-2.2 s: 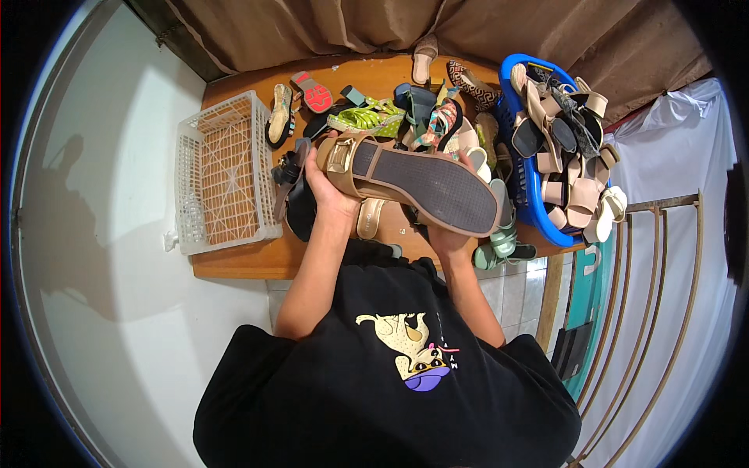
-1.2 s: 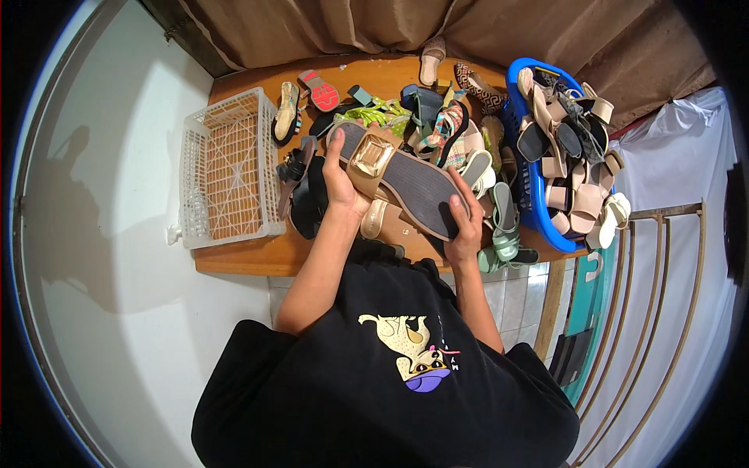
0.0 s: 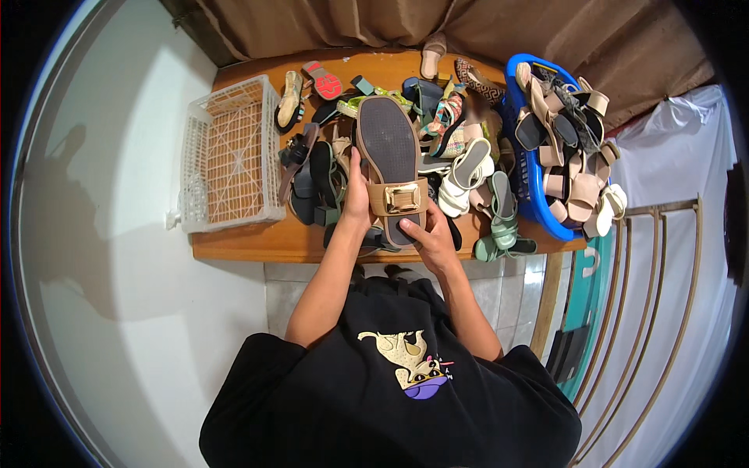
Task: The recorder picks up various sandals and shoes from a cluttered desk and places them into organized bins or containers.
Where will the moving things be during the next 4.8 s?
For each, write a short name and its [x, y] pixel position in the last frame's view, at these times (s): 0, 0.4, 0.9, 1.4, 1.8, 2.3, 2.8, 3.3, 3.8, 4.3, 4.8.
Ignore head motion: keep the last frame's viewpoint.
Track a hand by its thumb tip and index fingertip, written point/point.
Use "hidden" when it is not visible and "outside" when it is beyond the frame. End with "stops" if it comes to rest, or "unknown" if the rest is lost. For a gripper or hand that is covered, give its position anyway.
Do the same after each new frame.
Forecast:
pair of tan flat sandals with gold buckles: [391, 172] [407, 221] [335, 389] outside outside outside outside outside outside outside outside
left hand: [353, 148]/[387, 145] [349, 231]/[343, 214] [377, 378]/[358, 355] outside outside outside outside outside outside outside outside
right hand: [402, 222]/[404, 198] [454, 208]/[450, 198] [319, 332]/[301, 313] outside outside outside outside outside outside outside outside

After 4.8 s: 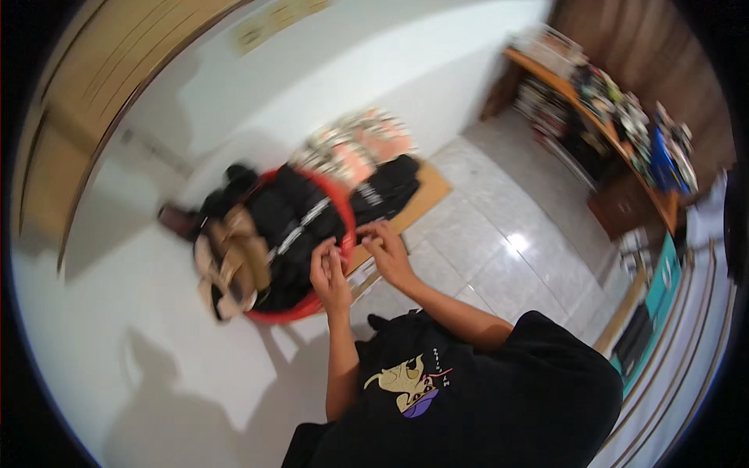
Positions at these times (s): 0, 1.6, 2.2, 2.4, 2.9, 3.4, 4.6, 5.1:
multicolored woven wedge sandal: [630, 103] [630, 103] [630, 103] [630, 103] [630, 103] [628, 109] [595, 100] [612, 92]
white strappy sandal: [634, 121] [634, 121] [634, 121] [634, 121] [634, 121] [634, 121] [622, 96] [644, 87]
white strappy sandal: hidden [624, 112] [624, 112] [624, 112] [624, 112] hidden [597, 103] [601, 101]
mint green block-heel sandal: [644, 148] [644, 148] [644, 148] [644, 148] [644, 148] [643, 143] [620, 121] [629, 116]
left hand: [332, 250]/[335, 241] [606, 133]/[606, 135] [611, 111]/[610, 114] [611, 112]/[610, 113] [622, 117]/[621, 116] [624, 121]/[614, 114] [594, 103]/[583, 93] [620, 96]/[620, 91]
right hand: [364, 243]/[361, 233] [608, 146]/[609, 144] [619, 115]/[619, 114] [619, 111]/[619, 111] [633, 130]/[636, 133] [636, 150]/[642, 144] [615, 120]/[614, 125] [625, 117]/[624, 122]

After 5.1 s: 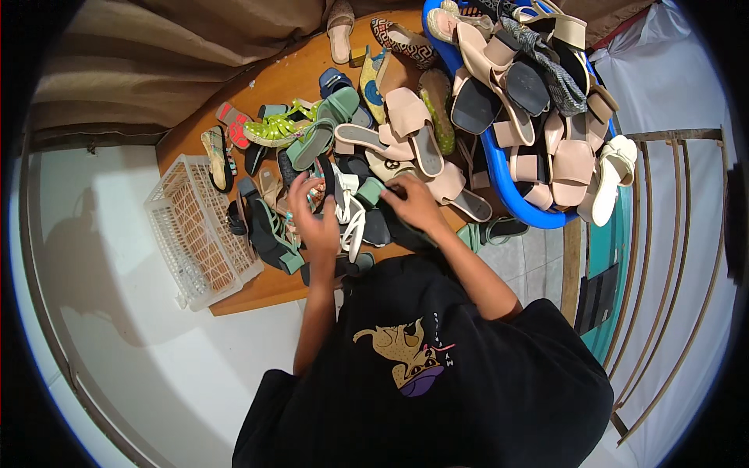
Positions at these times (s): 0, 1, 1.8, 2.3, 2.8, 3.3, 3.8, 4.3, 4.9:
beige block-heel mule: [372, 139] [346, 161] [346, 255] [343, 252] [323, 238] [328, 240] [338, 238] [366, 233] [392, 229]
beige block-heel mule: [413, 129] [402, 125] [383, 255] [381, 239] [347, 231] [352, 229] [368, 228] [406, 225] [426, 213]
left hand: [330, 200]/[318, 181] [342, 176]/[339, 172] [365, 293]/[365, 218] [368, 297]/[358, 210] [359, 267]/[327, 204] [363, 269]/[330, 201] [366, 266]/[338, 201] [383, 244]/[364, 202] [433, 259]/[390, 194]
right hand: [384, 196]/[390, 188] [418, 184]/[410, 143] [377, 209]/[369, 208] [404, 180]/[412, 150] [345, 256]/[356, 191] [349, 256]/[359, 189] [364, 253]/[371, 187] [400, 254]/[410, 187] [444, 232]/[430, 177]

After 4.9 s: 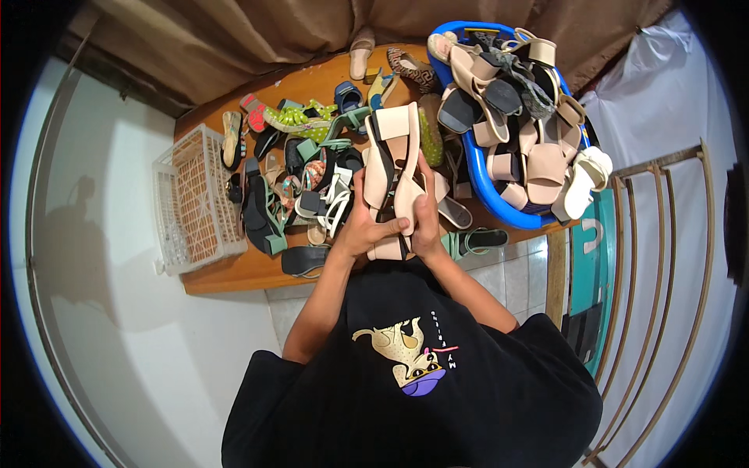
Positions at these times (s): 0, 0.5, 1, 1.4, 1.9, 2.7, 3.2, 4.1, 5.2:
beige block-heel mule: [377, 187] [340, 222] [298, 368] [346, 464] outside outside outside outside outside
beige block-heel mule: [408, 178] [368, 203] [311, 325] [338, 439] outside outside outside outside outside
left hand: [410, 222]/[380, 167] [387, 244]/[339, 197] [341, 347]/[284, 325] [362, 439]/[325, 434] outside outside outside outside outside
right hand: [422, 195]/[416, 156] [378, 197]/[371, 160] [328, 314]/[292, 290] [332, 428]/[312, 420] outside outside outside outside outside

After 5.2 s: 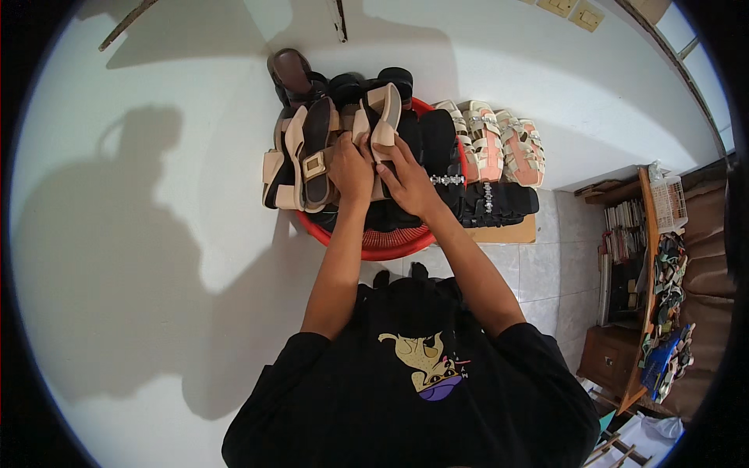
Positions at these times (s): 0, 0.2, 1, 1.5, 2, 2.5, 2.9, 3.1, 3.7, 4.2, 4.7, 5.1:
beige block-heel mule: [363, 140] [362, 143] [385, 146] hidden hidden hidden hidden hidden hidden hidden hidden hidden
beige block-heel mule: [385, 129] [387, 132] [404, 149] [404, 149] hidden hidden hidden hidden hidden hidden hidden hidden
pale pink slide sandal: [656, 332] [656, 332] [656, 332] [656, 332] [656, 332] [656, 332] [656, 332] [656, 332] [656, 332] [654, 329] [663, 319] [664, 315]
left hand: [365, 136]/[351, 137] [363, 133]/[351, 124] [474, 250]/[478, 238] [569, 329]/[575, 325] [608, 333]/[611, 331] [648, 308]/[649, 307] [661, 302]/[662, 299] [672, 295]/[673, 293] [667, 313]/[668, 315] [650, 322]/[651, 319] [655, 314]/[658, 315] [663, 315]/[664, 316]
right hand: [381, 167]/[379, 143] [377, 173]/[377, 145] [474, 243]/[486, 232] [569, 322]/[571, 319] [596, 328]/[595, 327] [645, 309]/[644, 309] [654, 299]/[654, 301] [666, 297]/[667, 297] [664, 320]/[663, 322] [648, 334]/[652, 331] [657, 318]/[661, 317] [657, 315]/[659, 315]

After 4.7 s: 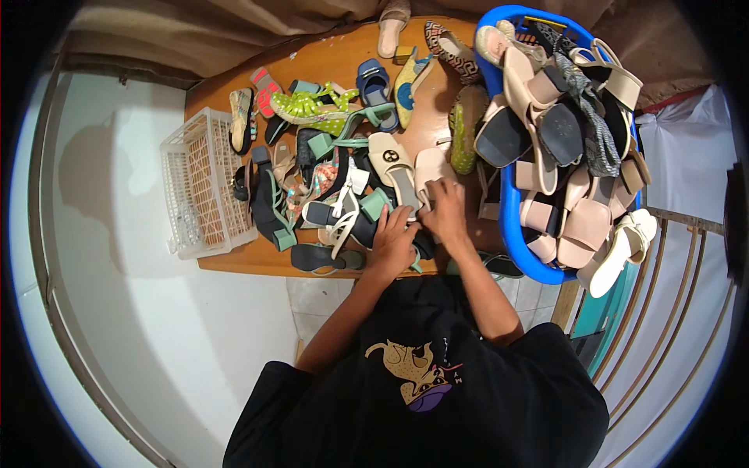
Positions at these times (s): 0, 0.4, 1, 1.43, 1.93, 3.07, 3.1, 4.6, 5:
white strappy sandal: [350, 199] [350, 199] [343, 199] [365, 193] [336, 239] [336, 239] [336, 239] hidden hidden
white strappy sandal: [330, 219] [330, 219] [326, 206] [357, 212] [352, 222] [352, 222] [352, 222] hidden hidden
mint green block-heel sandal: [392, 222] [395, 226] [381, 242] [381, 242] [381, 242] [381, 242] [381, 242] hidden hidden
pale pink slide sandal: [437, 178] [430, 148] [410, 176] [410, 176] [410, 176] [410, 176] [410, 176] [410, 176] hidden
tan block-heel slide sandal: hidden hidden [273, 175] [273, 175] [285, 171] [282, 178] [279, 181] [288, 238] [328, 245]
tan block-heel slide sandal: [488, 191] [488, 191] [488, 191] [488, 191] [488, 191] [498, 172] [493, 170] [405, 229] [385, 223]
left hand: [408, 245]/[415, 221] [409, 247]/[416, 232] [310, 215]/[292, 196] [341, 202]/[331, 187] [314, 199]/[306, 186] [286, 207]/[283, 185] [284, 209]/[287, 185] [306, 205]/[317, 238] [334, 220]/[363, 223]
right hand: [428, 208]/[430, 185] [426, 177]/[429, 163] [340, 251]/[327, 222] [402, 192]/[412, 183] [382, 232]/[385, 227] [477, 195]/[485, 178] [478, 195]/[486, 179] [402, 206]/[412, 190] [397, 196]/[391, 182]

